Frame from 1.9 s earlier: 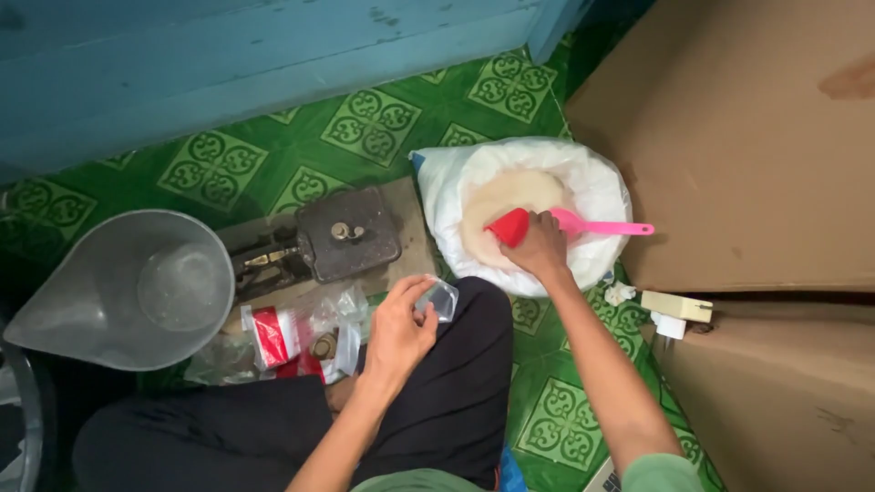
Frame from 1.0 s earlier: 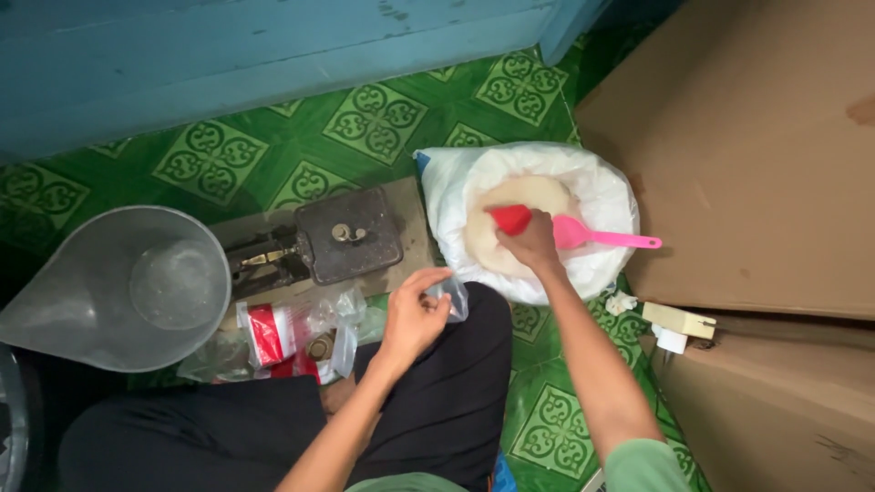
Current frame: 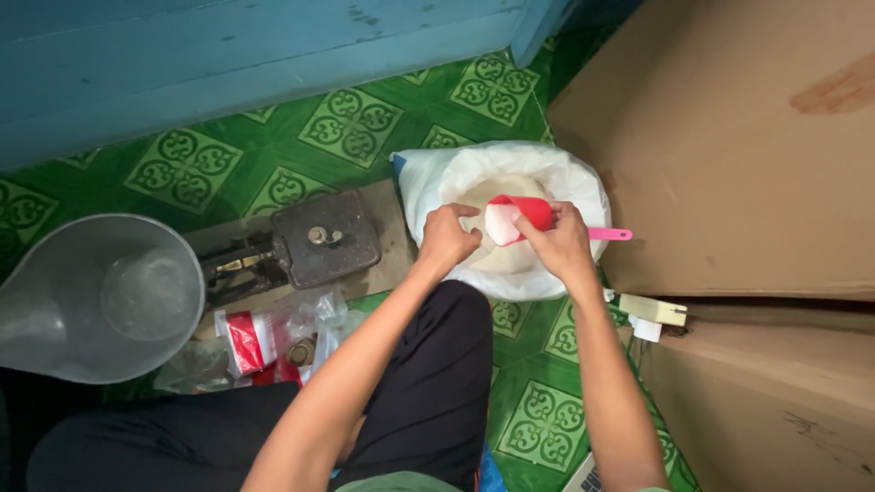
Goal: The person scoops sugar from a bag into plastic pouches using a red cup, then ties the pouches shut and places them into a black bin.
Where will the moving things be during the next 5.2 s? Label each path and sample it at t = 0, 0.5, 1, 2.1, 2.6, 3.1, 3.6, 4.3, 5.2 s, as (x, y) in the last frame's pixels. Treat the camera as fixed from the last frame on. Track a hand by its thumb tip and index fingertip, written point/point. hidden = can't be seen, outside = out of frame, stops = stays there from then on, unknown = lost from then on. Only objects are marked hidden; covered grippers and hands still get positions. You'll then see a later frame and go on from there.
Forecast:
red plastic cup: (521, 216) (527, 211) (526, 204) (540, 207) (501, 234) (537, 209) (528, 201) (536, 199) (501, 248)
clear plastic pouch: (473, 230) (486, 227) (486, 220) (477, 226) (466, 231) (478, 221) (484, 211) (487, 215) (479, 214)
left hand: (474, 231)/(476, 212) (488, 226)/(488, 208) (496, 221)/(493, 203) (472, 228)/(474, 202) (462, 227)/(466, 199) (474, 220)/(475, 194) (489, 217)/(489, 192) (487, 219)/(486, 193) (474, 218)/(481, 194)
right hand: (517, 220)/(549, 209) (504, 223)/(555, 203) (497, 222)/(559, 190) (521, 211)/(562, 204) (483, 247)/(508, 245) (529, 213)/(564, 207) (497, 217)/(559, 185) (516, 200)/(576, 181) (493, 207)/(492, 205)

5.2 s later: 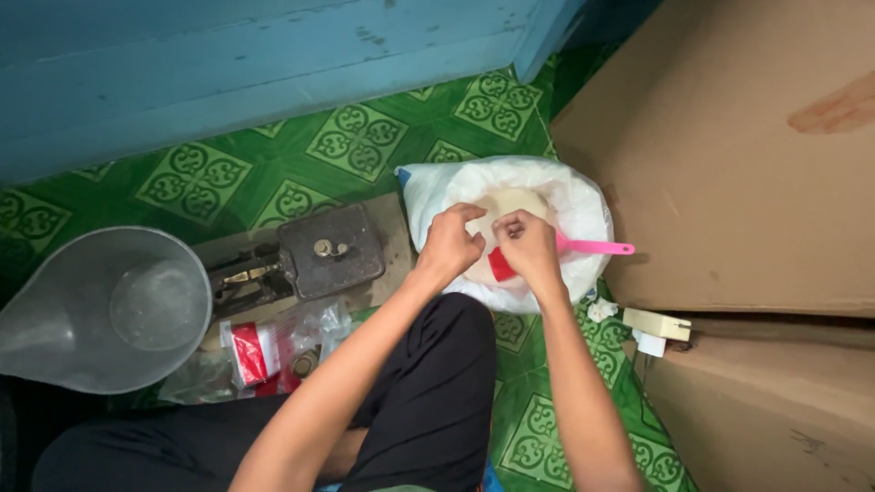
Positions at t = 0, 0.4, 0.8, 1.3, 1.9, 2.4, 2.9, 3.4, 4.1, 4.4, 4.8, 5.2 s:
clear plastic pouch: (483, 232) (489, 228) (492, 230) (455, 243) (154, 290) (171, 292) (203, 284) (195, 291) (207, 283) stops
left hand: (478, 236)/(485, 213) (476, 226)/(480, 222) (476, 224)/(473, 216) (431, 247)/(435, 227) (57, 333)/(72, 282) (96, 323)/(111, 288) (137, 306)/(149, 281) (132, 335)/(138, 320) (159, 298)/(157, 297) (173, 295)/(156, 285) (160, 301)/(147, 295) (158, 299)/(146, 298)
right hand: (496, 226)/(496, 224) (503, 226)/(503, 226) (508, 230)/(506, 229) (469, 243)/(471, 241) (106, 295)/(122, 299) (146, 301)/(161, 300) (187, 300)/(195, 296) (167, 298)/(168, 276) (163, 297)/(165, 272) (157, 310)/(167, 281) (160, 313)/(170, 284) (163, 315)/(174, 288)

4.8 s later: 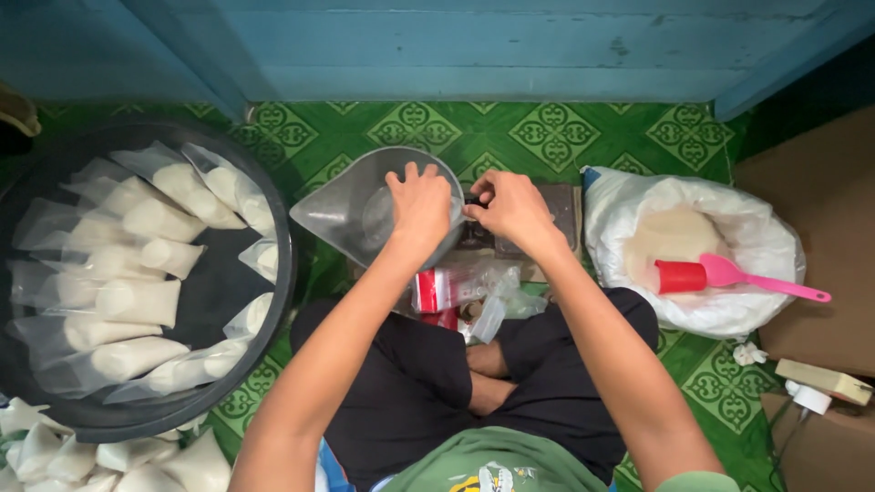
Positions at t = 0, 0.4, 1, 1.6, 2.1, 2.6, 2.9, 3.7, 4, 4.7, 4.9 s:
red plastic cup: (680, 276) (680, 276) (680, 276) (680, 276) (680, 276) (680, 276) (680, 276) (680, 276) (666, 264) (695, 237) (694, 234)
clear plastic pouch: (457, 210) (457, 211) (450, 215) (438, 215) stops
left hand: (445, 210)/(437, 202) (442, 208)/(435, 204) (462, 214)/(448, 199) (642, 270)/(649, 232) (624, 279)/(583, 263) (648, 270)/(610, 255) (662, 262)/(614, 247) (663, 256)/(618, 242) (665, 253)/(617, 242) (650, 261)/(612, 254) (655, 261)/(612, 253)
right hand: (471, 215)/(475, 196) (472, 217)/(477, 200) (552, 230)/(558, 217) (783, 298)/(827, 281) (780, 253)/(819, 257) (807, 264)/(819, 247) (796, 275)/(793, 277) (760, 242)/(807, 212) (669, 275)/(681, 247) (700, 246)/(721, 221) (690, 249)/(730, 224)

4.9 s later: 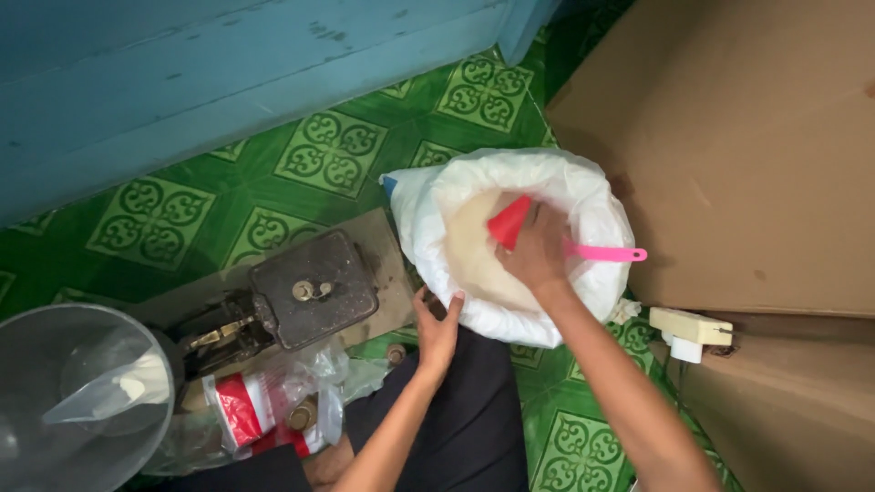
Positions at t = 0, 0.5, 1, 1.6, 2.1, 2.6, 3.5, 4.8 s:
red plastic cup: (510, 223) (512, 232) (526, 239) (535, 231) (455, 237) (113, 355) (11, 394) outside
left hand: (461, 291)/(425, 287) (455, 316)/(418, 298) (417, 409)/(387, 374) (407, 460)/(376, 415) outside/(345, 467) outside (60, 443)/(66, 432) (70, 444)/(74, 435)
right hand: (505, 249)/(532, 209) (494, 245)/(521, 229) (538, 247)/(544, 233) (543, 247)/(557, 217) (476, 252)/(482, 218) (127, 380)/(139, 299) (54, 437)/(16, 340) (38, 454)/outside

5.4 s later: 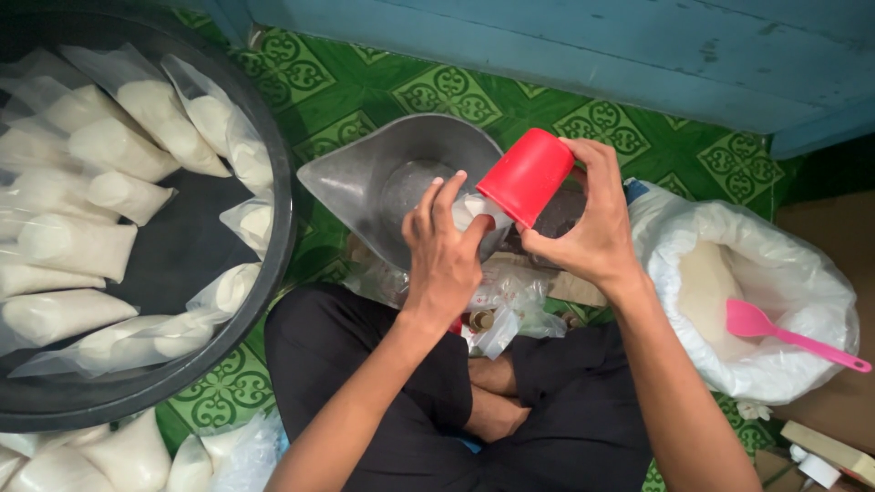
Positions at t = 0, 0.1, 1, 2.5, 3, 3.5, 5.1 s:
red plastic cup: (526, 176) (526, 176) (521, 180) (581, 181) (754, 278) (772, 302) (789, 282)
clear plastic pouch: (474, 213) (474, 213) (467, 211) (494, 211) (506, 214) (476, 216) (481, 211)
left hand: (484, 231)/(487, 224) (485, 229)/(486, 223) (474, 231)/(481, 228) (481, 210)/(482, 189) (488, 204)/(498, 180) (455, 199)/(460, 174) (456, 221)/(456, 155)
right hand: (516, 224)/(562, 139) (517, 225)/(563, 140) (519, 228)/(556, 141) (593, 197)/(610, 160) (767, 295)/(774, 274) (751, 304)/(804, 290) (808, 285)/(813, 282)

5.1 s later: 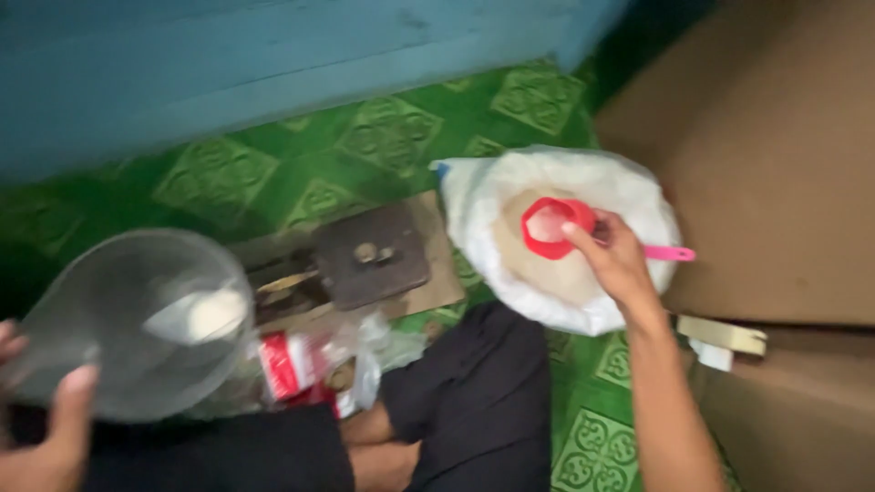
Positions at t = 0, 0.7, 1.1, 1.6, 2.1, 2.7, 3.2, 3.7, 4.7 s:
red plastic cup: (556, 227) (186, 287) (140, 303) (126, 307) (121, 310) (122, 312) (122, 315) (176, 289) (566, 245)
left hand: (97, 381)/(12, 336) (163, 408)/(73, 367) (173, 395)/(104, 332) (175, 396)/(111, 327) (175, 396)/(112, 327) (170, 396)/(108, 327) (168, 394)/(108, 324) (165, 398)/(96, 329) (100, 403)/(72, 397)
right hand: (564, 226)/(582, 213) (181, 331)/(216, 237) (153, 348)/(150, 256) (147, 351)/(126, 264) (146, 350)/(115, 267) (156, 353)/(113, 271) (163, 352)/(107, 276) (172, 326)/(206, 244) (540, 253)/(587, 239)

